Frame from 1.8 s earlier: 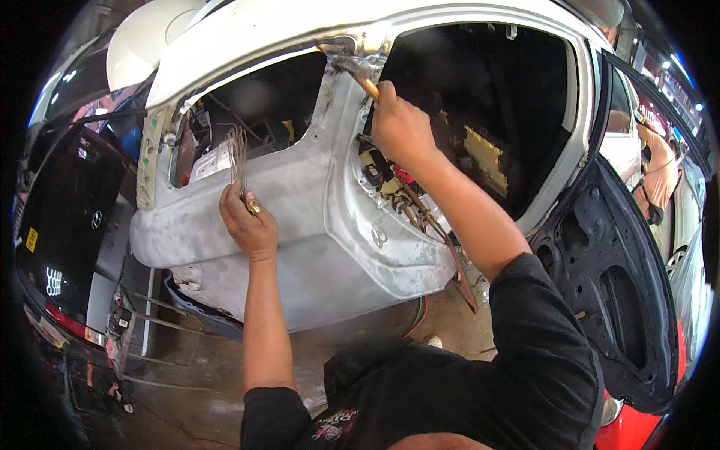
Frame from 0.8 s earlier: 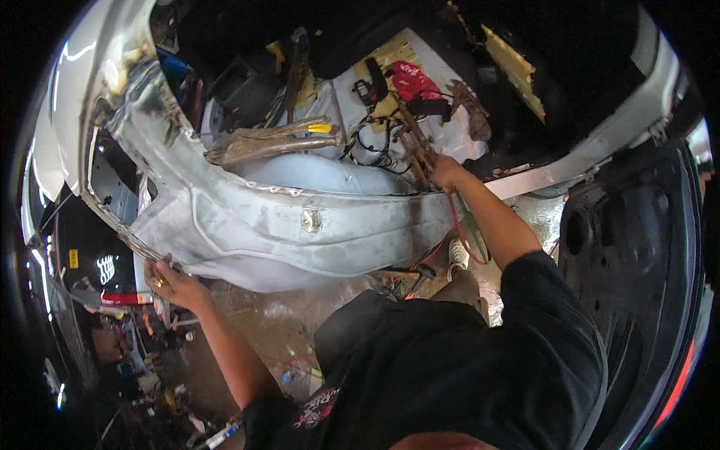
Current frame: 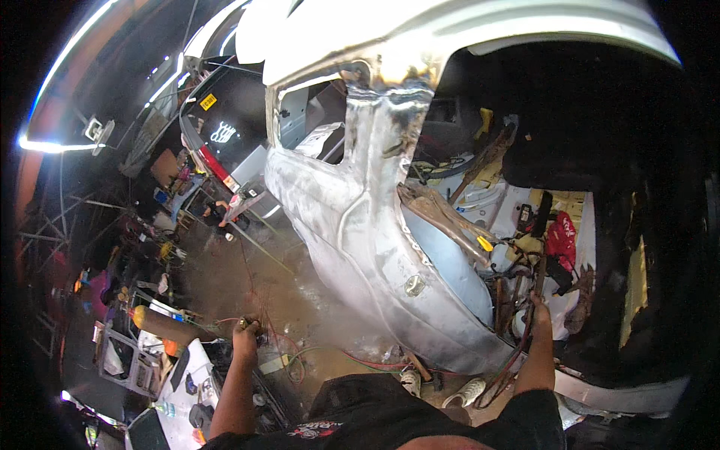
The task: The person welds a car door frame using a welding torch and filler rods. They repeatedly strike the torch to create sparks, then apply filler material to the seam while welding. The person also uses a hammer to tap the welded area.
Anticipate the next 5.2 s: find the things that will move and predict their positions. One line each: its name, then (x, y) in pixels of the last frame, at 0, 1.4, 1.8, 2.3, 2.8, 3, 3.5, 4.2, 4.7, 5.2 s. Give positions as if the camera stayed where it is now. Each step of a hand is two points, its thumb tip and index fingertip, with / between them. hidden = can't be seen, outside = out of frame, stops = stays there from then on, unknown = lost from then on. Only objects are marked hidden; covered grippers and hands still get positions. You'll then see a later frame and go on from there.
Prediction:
brass welding torch: (540, 276) (401, 268) (312, 271) (340, 294) (354, 301) (354, 303) (348, 296) (340, 292) (335, 287) (329, 285)
bundle of thin filler rods: (234, 322) (259, 269) (320, 365) (348, 377) (358, 385) (357, 386) (355, 382) (352, 378) (351, 374) (344, 375)
gold metal lighter: (244, 324) (240, 279) (300, 337) (259, 256) (262, 212) (256, 209) (263, 223) (253, 219) (252, 225) (264, 239)
left hand: (256, 322)/(258, 319) (252, 274)/(250, 264) (316, 340)/(320, 328) (243, 239)/(275, 245) (240, 192)/(267, 205) (234, 192)/(263, 202) (242, 202)/(269, 217) (230, 200)/(257, 214) (233, 204)/(256, 216) (261, 227)/(276, 231)
right hand: (531, 294)/(529, 300) (369, 380)/(394, 351) (328, 377)/(335, 346) (358, 385)/(363, 364) (370, 398)/(371, 378) (367, 399)/(371, 379) (365, 395)/(368, 372) (362, 390)/(364, 368) (362, 386)/(363, 363) (354, 386)/(357, 363)

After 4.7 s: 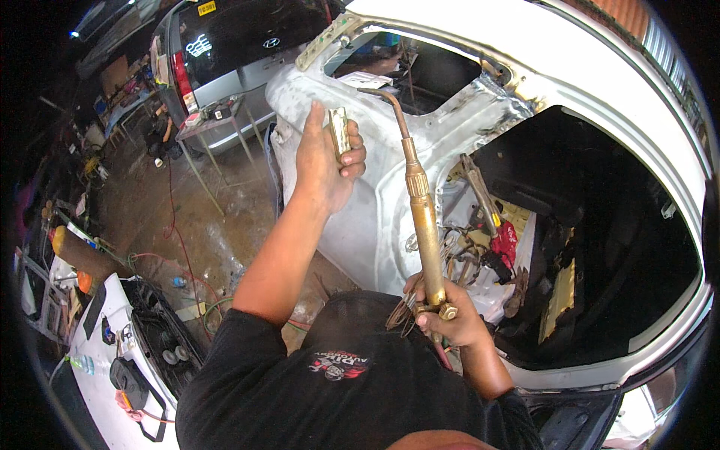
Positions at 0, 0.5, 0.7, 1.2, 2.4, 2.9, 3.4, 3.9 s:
brass welding torch: (423, 219) (429, 215) (416, 208) (367, 216) (522, 216) (523, 228) (524, 223) (523, 219)
bundle of thin filler rods: (404, 310) (407, 309) (402, 299) (409, 252) (413, 162) (441, 133) (466, 121) (471, 123)
gold metal lighter: (339, 133) (342, 153) hidden hidden (373, 174) (407, 139) (444, 131) (449, 132)
left hand: (323, 102)/(352, 126) (346, 139)/(359, 149) (403, 249)/(414, 256) (383, 262)/(389, 268) (409, 176)/(420, 172) (451, 160)/(441, 152) (480, 149)/(464, 145) (483, 148)/(471, 144)
right hand: (416, 322)/(419, 298) (422, 318)/(421, 296) (415, 316)/(415, 292) (392, 323)/(389, 293) (502, 324)/(496, 315) (498, 323)/(505, 319) (491, 307)/(506, 303) (489, 302)/(504, 298)

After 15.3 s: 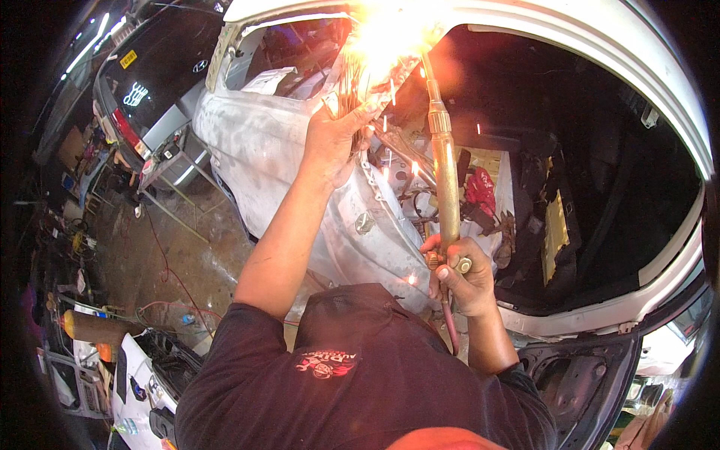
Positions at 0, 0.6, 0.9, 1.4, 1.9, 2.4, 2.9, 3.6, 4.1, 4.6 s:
brass welding torch: (444, 164) (443, 164) (441, 164) (528, 222) (482, 246) (472, 227) (466, 237) (459, 255) (461, 249) (462, 242)
bundle of thin filler rods: (351, 87) (349, 86) (328, 98) (216, 189) (167, 320) hidden hidden hidden hidden hidden
gold metal lighter: (331, 103) (329, 106) (309, 117) (208, 211) hidden hidden hidden hidden hidden hidden
left hand: (372, 108)/(369, 103) (371, 111)/(362, 109) (350, 118)/(342, 116) (233, 199)/(227, 204) (190, 323)/(183, 324) (183, 354)/(171, 360) (192, 266)/(192, 276) (247, 169)/(236, 167) (219, 202)/(233, 193) (235, 190)/(216, 179)
right hand: (440, 268)/(449, 261) (439, 267)/(449, 260) (438, 267)/(448, 261) (502, 296)/(515, 291) (481, 279)/(495, 262) (472, 252)/(474, 246) (471, 258)/(471, 252) (464, 272)/(469, 266) unknown

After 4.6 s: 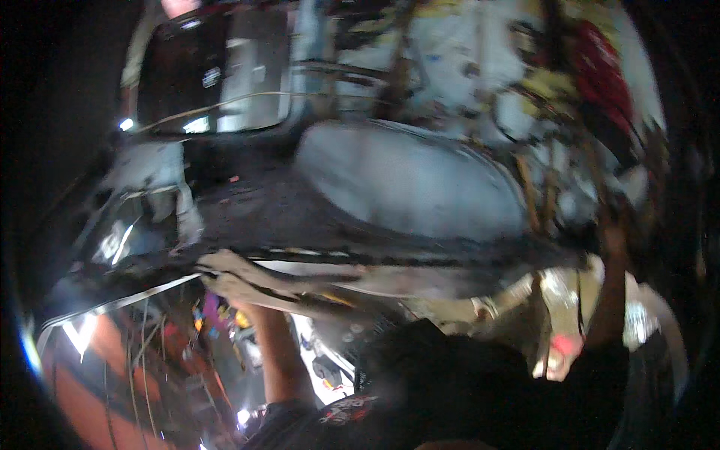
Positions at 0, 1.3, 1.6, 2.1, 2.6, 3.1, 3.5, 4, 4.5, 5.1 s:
brass welding torch: (593, 169) (486, 397) (440, 409) (501, 374) (549, 332) (582, 312) (583, 342) (623, 418) (677, 203) (652, 119)
bundle of thin filler rods: hidden (375, 309) (374, 295) (377, 313) (380, 320) (363, 311) (369, 306) (387, 314) (449, 315) (515, 260)
gold metal lighter: hidden hidden hidden hidden hidden hidden (349, 316) (373, 319) (427, 327) (494, 281)
left hand: (247, 260)/(231, 256) (383, 316)/(380, 313) (378, 304)/(377, 301) (383, 321)/(382, 322) (383, 326)/(383, 327) (367, 324)/(366, 321) (371, 316)/(372, 314) (385, 328)/(384, 324) (442, 337)/(437, 332) (512, 288)/(503, 280)
right hand: (610, 212)/(614, 203) (464, 400)/(476, 389) (432, 405)/(447, 397) (489, 381)/(493, 377) (535, 350)/(533, 351) (562, 335)/(561, 334) (558, 370)/(560, 364) (594, 449)/(605, 438) (683, 236)/(675, 246) (664, 157)/(666, 163)

